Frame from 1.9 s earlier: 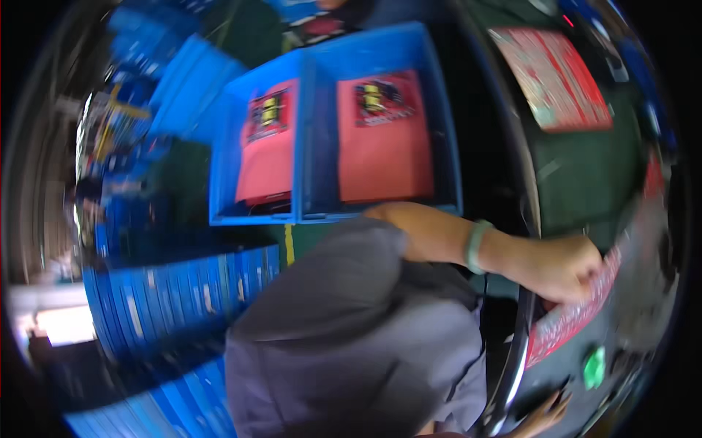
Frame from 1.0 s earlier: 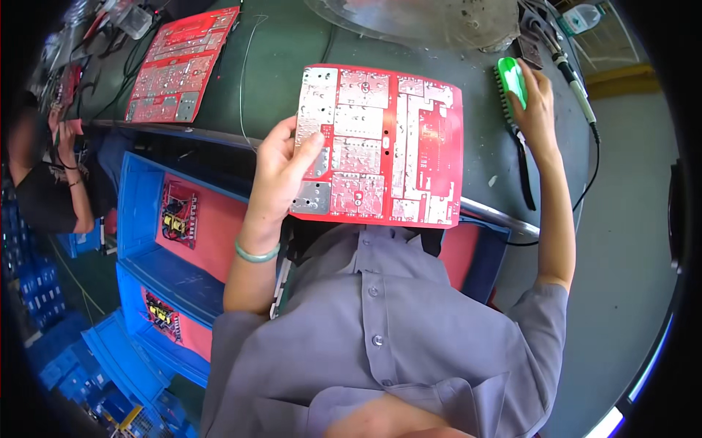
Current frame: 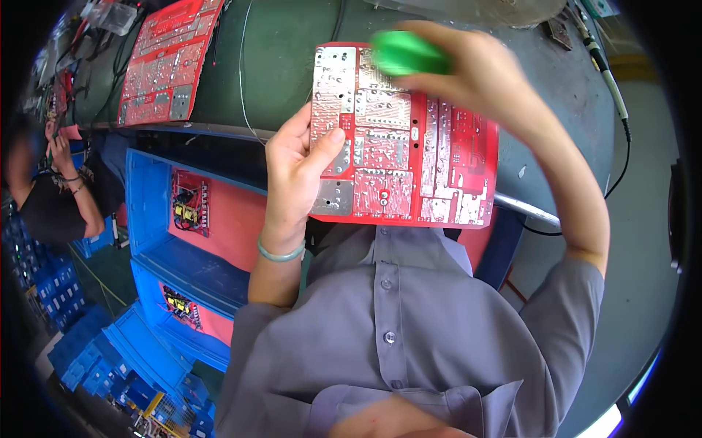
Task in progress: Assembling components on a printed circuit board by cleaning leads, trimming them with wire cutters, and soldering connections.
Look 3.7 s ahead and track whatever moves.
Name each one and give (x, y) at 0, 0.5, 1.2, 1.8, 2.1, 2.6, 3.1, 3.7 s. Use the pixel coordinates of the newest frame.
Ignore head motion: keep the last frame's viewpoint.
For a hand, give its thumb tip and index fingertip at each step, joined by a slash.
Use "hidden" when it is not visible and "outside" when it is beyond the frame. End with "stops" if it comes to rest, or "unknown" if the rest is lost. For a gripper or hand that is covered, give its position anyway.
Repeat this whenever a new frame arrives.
red circuit board: (404, 137) (406, 133) (405, 131) (402, 129) (399, 115) (395, 136) (398, 117) (405, 127)
green scrub brush: (408, 55) (386, 198) (494, 200) (480, 45) (364, 197) (348, 81) (372, 164) (414, 208)
left hand: (340, 128)/(341, 95) (339, 118)/(340, 89) (343, 123)/(332, 87) (345, 123)/(339, 82) (317, 116)/(325, 89) (318, 123)/(323, 90) (313, 122)/(319, 93) (312, 136)/(315, 103)
right hand: (409, 83)/(405, 30) (411, 226)/(386, 182) (492, 230)/(491, 178) (455, 61)/(466, 25) (394, 222)/(358, 180) (353, 100)/(353, 73) (393, 193)/(367, 148) (420, 229)/(400, 211)

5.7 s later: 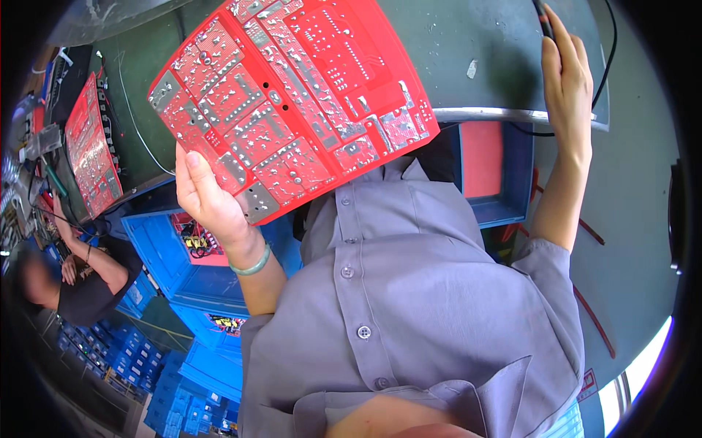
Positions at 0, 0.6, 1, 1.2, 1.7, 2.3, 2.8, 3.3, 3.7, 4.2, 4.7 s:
red circuit board: (294, 101) (270, 85) (266, 84) (266, 84) (264, 82) (267, 83) (266, 85) (265, 86) (268, 83) (267, 83) (276, 82)
black-handled wire cutters: (543, 16) (464, 90) (457, 84) (455, 83) (450, 82) (455, 79) (446, 88) (452, 74) (454, 74) (434, 100) (400, 122)
left hand: (186, 155)/(188, 123) (212, 173)/(190, 147) (211, 177)/(192, 147) (212, 178)/(191, 148) (214, 179)/(188, 151) (214, 176)/(189, 147) (211, 176)/(188, 147) (209, 177)/(188, 146) (211, 177)/(187, 145) (211, 175)/(185, 146) (217, 172)/(192, 145)
right hand: (531, 52)/(547, 17) (487, 121)/(481, 70) (479, 118)/(469, 63) unknown

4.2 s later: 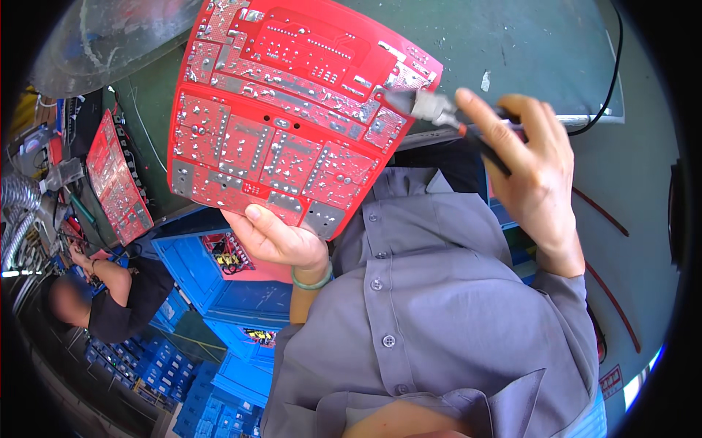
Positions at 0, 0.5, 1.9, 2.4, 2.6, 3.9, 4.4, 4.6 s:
black-handled wire cutters: (458, 118) (423, 146) (426, 62) (420, 44) (417, 43) (439, 55) (435, 41) (425, 41)
left hand: (247, 209)/(217, 180) (254, 205)/(224, 178) (252, 201)/(224, 172) (250, 195)/(225, 163) (248, 194)/(224, 162) (245, 192)/(224, 159) (249, 194)/(226, 161) (251, 193)/(227, 161)
right hand: (495, 139)/(468, 91) (468, 153)/(422, 115) (497, 79)/(427, 33) (493, 43)/(405, 8) (495, 41)/(410, 13) (492, 58)/(430, 28) (491, 46)/(431, 14) (490, 39)/(417, 13)

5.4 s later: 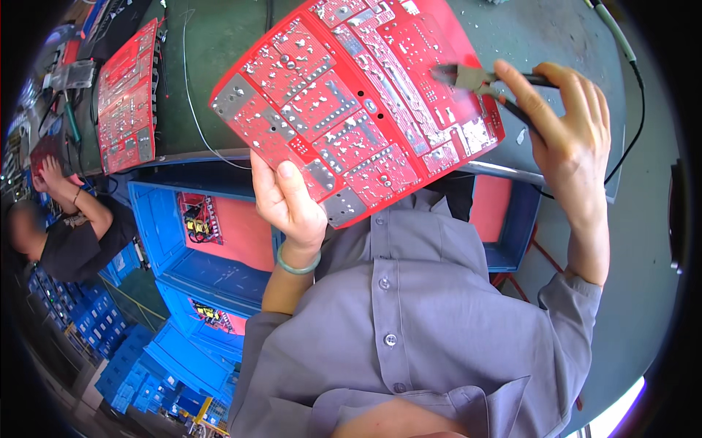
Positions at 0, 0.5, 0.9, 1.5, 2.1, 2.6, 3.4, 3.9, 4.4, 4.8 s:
black-handled wire cutters: (496, 88) (485, 73) (482, 70) (477, 93) (448, 113) (449, 68) (438, 102) (421, 128) (418, 139) (371, 108)
right hand: (532, 107)/(506, 62) (537, 99)/(497, 53) (546, 94)/(491, 47) (515, 111)/(487, 66) (494, 129)/(458, 87) (500, 89)/(457, 45) (483, 113)/(436, 73) (461, 140)/(415, 107) (452, 156)/(412, 116) (435, 116)/(374, 83)

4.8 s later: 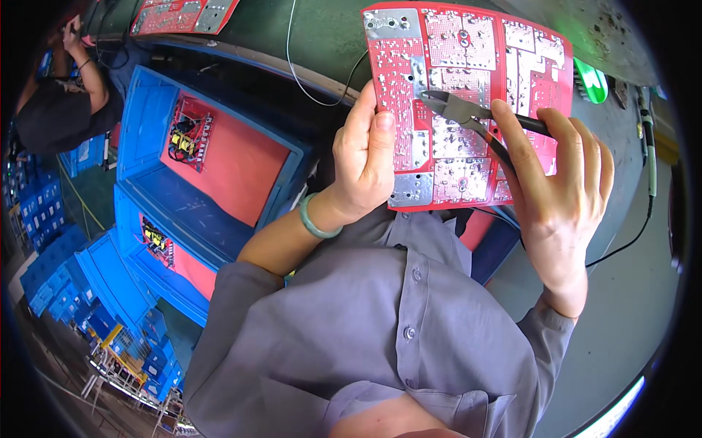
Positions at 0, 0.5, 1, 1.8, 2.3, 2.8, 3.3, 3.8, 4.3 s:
red circuit board: (472, 106) (472, 106) (473, 105) (464, 127) (470, 111) (468, 108) stops
black-handled wire cutters: (485, 120) (485, 119) (485, 119) (482, 95) (577, 125) (573, 158) (536, 155) (547, 92) (551, 74)
left hand: (384, 111)/(389, 72) (388, 110)/(394, 69) (391, 109)/(395, 69) (384, 109)/(395, 72) (384, 114)/(388, 73) (391, 121)/(379, 68) (375, 124)/(370, 74) stops
right hand: (523, 156)/(511, 107) (530, 157)/(508, 103) (531, 154)/(507, 96) (511, 120)/(503, 76) (571, 154)/(581, 116) (564, 179)/(590, 146) (543, 185)/(568, 141) (565, 134)/(581, 88) (580, 105)/(578, 58)

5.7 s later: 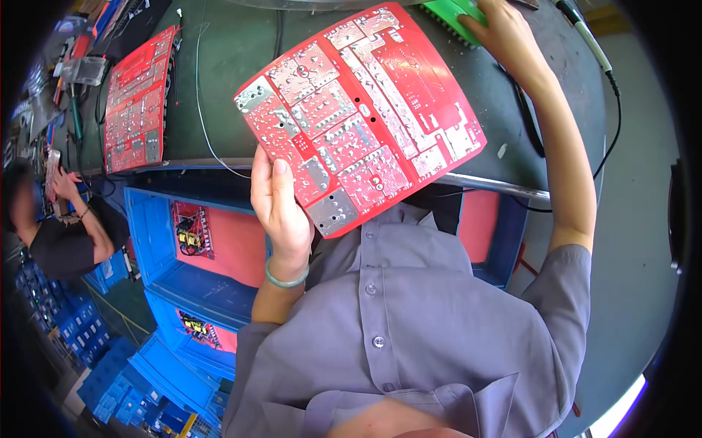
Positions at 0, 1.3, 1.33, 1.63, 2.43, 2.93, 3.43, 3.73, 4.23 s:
red circuit board: (360, 118) (357, 121) (357, 122) (356, 123) (352, 132) (353, 134) (354, 135) (355, 134) (349, 132)
green scrub brush: (455, 15) (498, 45) (502, 50) (485, 49) stops
black-handled wire cutters: (528, 115) (528, 115) (528, 115) (528, 115) (471, 151) (468, 146) (465, 150) (468, 143) (469, 135)
left hand: (275, 160)/(275, 128) (270, 159)/(280, 132) (270, 159)/(280, 133) (267, 161)/(277, 135) (284, 186)/(270, 153) (291, 198)/(264, 162) stops
right hand: (466, 19)/outside (477, 58)/(486, 19) (488, 60)/(497, 24) (522, 100)/(548, 64) (484, 183)/(487, 131) (483, 187)/(481, 135) (478, 194)/(476, 141) (475, 181)/(480, 128) (476, 177)/(474, 124)

